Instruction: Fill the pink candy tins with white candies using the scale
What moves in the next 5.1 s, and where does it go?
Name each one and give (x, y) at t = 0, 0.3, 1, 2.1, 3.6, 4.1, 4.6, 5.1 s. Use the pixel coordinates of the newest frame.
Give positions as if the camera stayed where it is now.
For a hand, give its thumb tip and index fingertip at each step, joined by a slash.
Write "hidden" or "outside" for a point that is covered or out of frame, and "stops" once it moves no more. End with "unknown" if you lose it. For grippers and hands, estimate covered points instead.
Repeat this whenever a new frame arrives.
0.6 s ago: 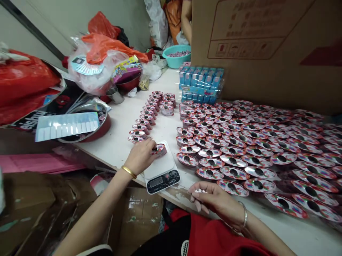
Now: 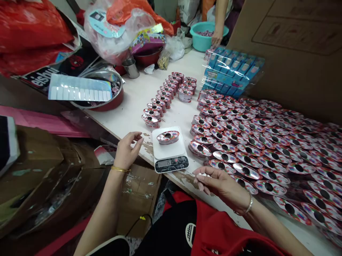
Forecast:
pink oval candy tin: (185, 95) (185, 95) (185, 95) (185, 95) (185, 90) (169, 136) (165, 138) (165, 138)
handful of white candies: (204, 176) (195, 154) hidden hidden (209, 149) (197, 153) (190, 145) hidden
left hand: (143, 139)/(142, 134) (150, 143)/(152, 136) (165, 144)/(165, 130) (158, 143)/(158, 132) (184, 91)/(186, 92) (171, 140)/(168, 132) (145, 139)/(144, 137) (145, 139)/(144, 137)
right hand: (198, 175)/(195, 174) (188, 155)/(187, 155) (167, 133)/(165, 135) (186, 139)/(188, 144) (204, 147)/(198, 150) (190, 152)/(190, 156) (182, 146)/(185, 148) (162, 136)/(162, 137)

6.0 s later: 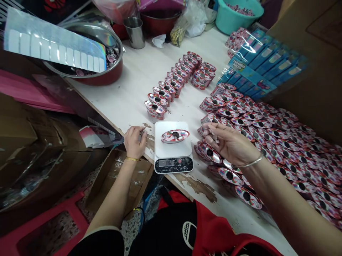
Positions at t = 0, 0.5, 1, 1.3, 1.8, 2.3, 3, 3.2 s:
pink oval candy tin: (175, 136) (175, 136) (176, 136) (194, 107) (205, 110) stops
pink oval candy tin: (200, 80) (200, 80) (200, 80) (200, 80) (199, 77) (175, 124) (175, 132) (175, 132)
handful of white candies: hidden hidden hidden (212, 147) (226, 158) (233, 171) (215, 162) hidden
left hand: (146, 132)/(145, 128) (148, 132)/(146, 128) (176, 141)/(178, 125) (198, 110)/(198, 103) (204, 72)/(205, 73) (188, 128)/(182, 119) (149, 131)/(148, 126) (148, 131)/(148, 126)
right hand: (208, 125)/(206, 125) (187, 138)/(186, 135) (193, 130)/(191, 137) (216, 143)/(209, 153) (231, 152)/(222, 153) (231, 170)/(220, 167) (203, 164)/(200, 162) (181, 137)/(182, 138)

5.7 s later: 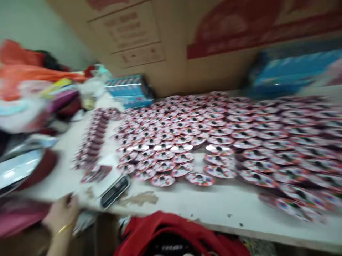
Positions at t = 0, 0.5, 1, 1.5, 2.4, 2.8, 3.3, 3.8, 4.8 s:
pink oval candy tin: (96, 174) (96, 174) (96, 174) (96, 174) (96, 174) (96, 174) (96, 174) (93, 169) (114, 143)
pink oval candy tin: (113, 119) (113, 119) (113, 119) (113, 119) (113, 119) (113, 119) (113, 119) (113, 119) (101, 118)
handful of white candies: hidden hidden (131, 152) hidden hidden hidden hidden (79, 177) hidden

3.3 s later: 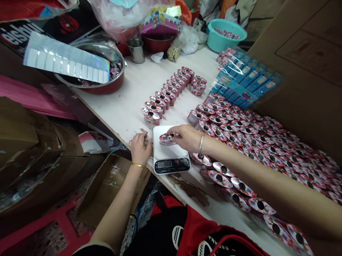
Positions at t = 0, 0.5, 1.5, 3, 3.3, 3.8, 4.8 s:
pink oval candy tin: (169, 139) (175, 127) (198, 115) stops
pink oval candy tin: (197, 88) (197, 88) (199, 79) (172, 138) stops
left hand: (152, 137)/(149, 132) (180, 128)/(181, 119) (201, 79)/(200, 82) (150, 143)/(152, 137) (163, 146)/(165, 135) (169, 145)/(171, 130) (150, 141)/(147, 133)
right hand: (173, 137)/(167, 135) (214, 145)/(204, 146) unknown

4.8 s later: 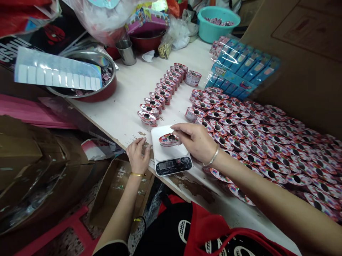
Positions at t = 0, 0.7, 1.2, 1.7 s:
pink oval candy tin: (170, 139) (185, 97) (196, 93) hidden
pink oval candy tin: (193, 78) (193, 78) (190, 74) (181, 88)
left hand: (149, 145)/(146, 137) (186, 99)/(188, 94) (188, 73)/(194, 64) (185, 88)/(184, 80)
right hand: (176, 131)/(169, 130) (267, 144)/(252, 141) unknown

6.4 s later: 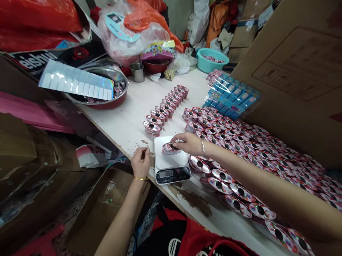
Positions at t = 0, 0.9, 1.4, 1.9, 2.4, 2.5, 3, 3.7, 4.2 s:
pink oval candy tin: (172, 148) (172, 148) (172, 148) (176, 138) (196, 127) stops
pink oval candy tin: (152, 128) (152, 128) (152, 128) (152, 128) (152, 128) (153, 128) (157, 127) (174, 146) (174, 146)
left hand: (149, 150)/(149, 151) (150, 149)/(150, 150) (150, 149)/(150, 150) (174, 141)/(177, 132) (181, 117)/(187, 111) (169, 120)/(172, 115) (157, 129)/(158, 129) (158, 141)/(156, 130) (151, 147)/(151, 143)
right hand: (174, 144)/(170, 146) (183, 136)/(181, 138) (182, 134)/(181, 144) (192, 154)/(184, 170) (201, 161)/(193, 173) (200, 162)/(193, 174) (194, 169)/(190, 175) (202, 168)/(198, 174) (198, 157)/(195, 159)

